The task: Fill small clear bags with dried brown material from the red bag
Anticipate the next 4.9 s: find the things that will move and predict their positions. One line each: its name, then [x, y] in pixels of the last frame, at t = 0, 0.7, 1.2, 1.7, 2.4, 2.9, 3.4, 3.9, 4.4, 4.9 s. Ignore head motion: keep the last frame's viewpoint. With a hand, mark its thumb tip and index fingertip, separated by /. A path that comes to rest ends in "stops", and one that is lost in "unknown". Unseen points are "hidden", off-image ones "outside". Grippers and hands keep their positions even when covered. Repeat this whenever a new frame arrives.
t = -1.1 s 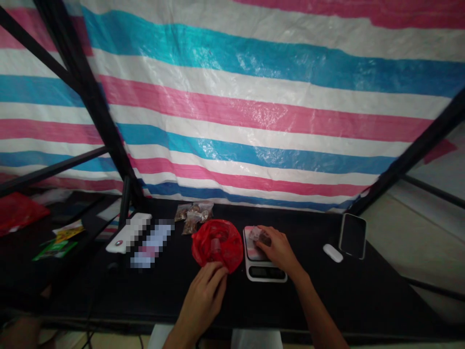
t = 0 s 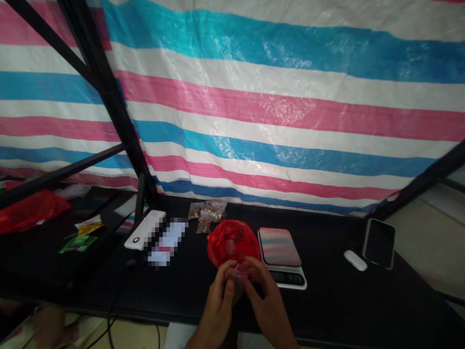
red plastic bag: [232, 243] [232, 243] [232, 243] [232, 243] [232, 243] [232, 243] [232, 251] [231, 264] [230, 269] [232, 271]
small clear zip bag: [238, 278] [240, 290] [245, 296] [241, 296] [238, 291] [219, 292] [235, 211] [233, 220] stops
small clear plastic cup: [230, 247] [230, 247] [230, 247] [230, 247] [230, 247] [230, 247] [230, 247] [235, 261] [229, 276] hidden
left hand: [234, 277]/[236, 263] [240, 281]/[246, 285] [243, 284]/[247, 287] [239, 282]/[242, 289] [235, 283]/[240, 286] [214, 284]/[219, 292] [219, 253]/[207, 241] [220, 270]/[203, 259] [218, 277]/[202, 264] [219, 275]/[212, 255]
right hand: [243, 278]/[245, 261] [251, 280]/[253, 270] [254, 280]/[253, 269] [250, 280]/[251, 265] [243, 281]/[244, 274] [220, 283]/[220, 278] [235, 215]/[233, 208] [239, 267]/[231, 260] [233, 282]/[224, 271] [242, 276]/[227, 268]

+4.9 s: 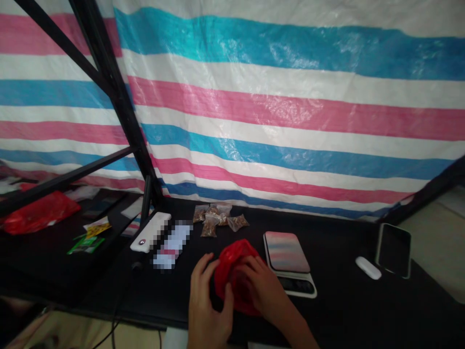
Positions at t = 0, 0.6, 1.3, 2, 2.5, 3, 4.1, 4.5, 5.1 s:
red plastic bag: [238, 274] [237, 272] [237, 270] [238, 272] [226, 274] stops
small clear zip bag: [238, 223] [238, 223] [238, 223] [238, 223] [238, 223] [241, 219] [232, 256] [232, 255] [230, 260]
small clear plastic cup: hidden hidden hidden [320, 260] [325, 267] [330, 275] stops
left hand: [225, 278]/[218, 257] [211, 273]/[217, 262] [219, 275]/[231, 257] [237, 281]/[235, 244] [206, 309]/[220, 300] [202, 335]/[217, 326] [231, 271]/[230, 251] [229, 269]/[226, 249] [230, 266]/[227, 246]
right hand: [249, 280]/[233, 271] [262, 269]/[246, 253] [258, 279]/[240, 259] [316, 263]/[318, 254] [297, 257]/[296, 245] [244, 224]/[240, 218] [236, 263]/[223, 246] [236, 260]/[227, 243] [238, 256]/[225, 250]

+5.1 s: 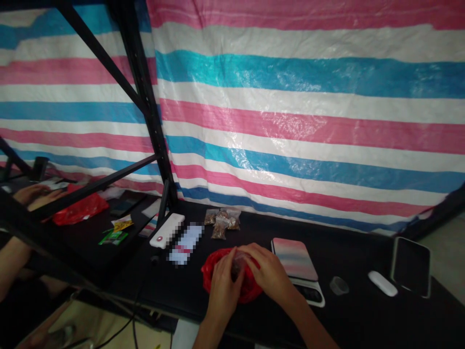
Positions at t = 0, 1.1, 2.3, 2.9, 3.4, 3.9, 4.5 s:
small clear zip bag: [239, 261] [260, 224] stops
small clear zip bag: [219, 230] [215, 222] [239, 266] [234, 266] [234, 268] [234, 270] [238, 273]
left hand: [238, 268]/[236, 249] [223, 229]/[218, 217] [238, 274]/[239, 268] [237, 275]/[240, 281] [241, 277]/[246, 282] [239, 277]/[243, 286] [235, 271]/[238, 282]
right hand: [246, 257]/[234, 251] [278, 233]/[270, 226] [241, 266]/[238, 271] [237, 278]/[233, 287] [240, 282]/[239, 287] [236, 283]/[238, 293] [247, 271]/[244, 268]

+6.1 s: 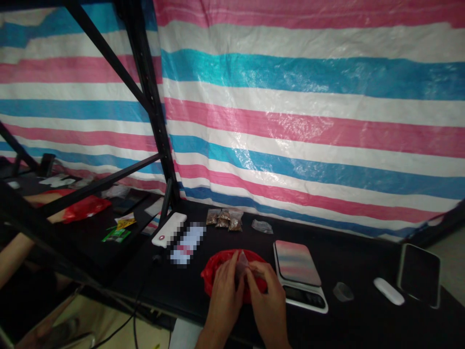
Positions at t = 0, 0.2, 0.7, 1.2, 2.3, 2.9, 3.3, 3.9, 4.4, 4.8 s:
small clear zip bag: [242, 265] [241, 264] [241, 261] [263, 238] stops
small clear zip bag: [235, 221] [235, 221] [235, 221] [235, 221] [243, 227] [234, 275] [240, 280] [251, 280] [242, 273] [257, 259]
left hand: [240, 274]/[238, 252] [238, 274]/[237, 252] [234, 272]/[234, 249] [210, 270]/[198, 256] [241, 235]/[242, 229] [216, 279]/[235, 263] [241, 287]/[242, 297] [253, 291]/[258, 302] [240, 274]/[240, 288] [240, 271]/[237, 249]
right hand: [248, 268]/[245, 266] [248, 271]/[244, 270] [250, 268]/[249, 267] [267, 243]/[269, 238] [275, 286]/[269, 284] [236, 279]/[234, 287] [241, 290]/[243, 300] [256, 287]/[251, 297] [263, 281]/[256, 280] [259, 256]/[263, 249]

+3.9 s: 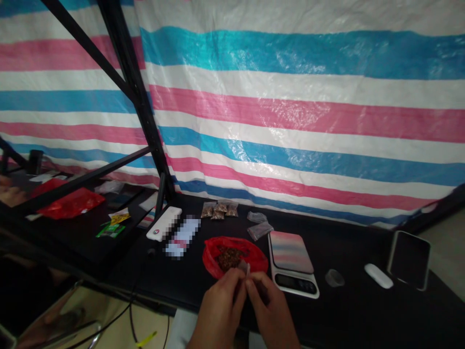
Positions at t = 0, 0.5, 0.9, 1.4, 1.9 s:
small clear zip bag: [243, 271] [234, 265] [250, 251] [243, 253] [236, 250]
left hand: [245, 283]/[250, 292] [232, 266]/[232, 280] [233, 263]/[230, 242] [237, 263]/[237, 243] [235, 261]/[234, 239]
right hand: [247, 279]/[243, 288] [255, 273]/[249, 272] [252, 248]/[257, 241] [247, 252]/[246, 240] [242, 248]/[237, 237]

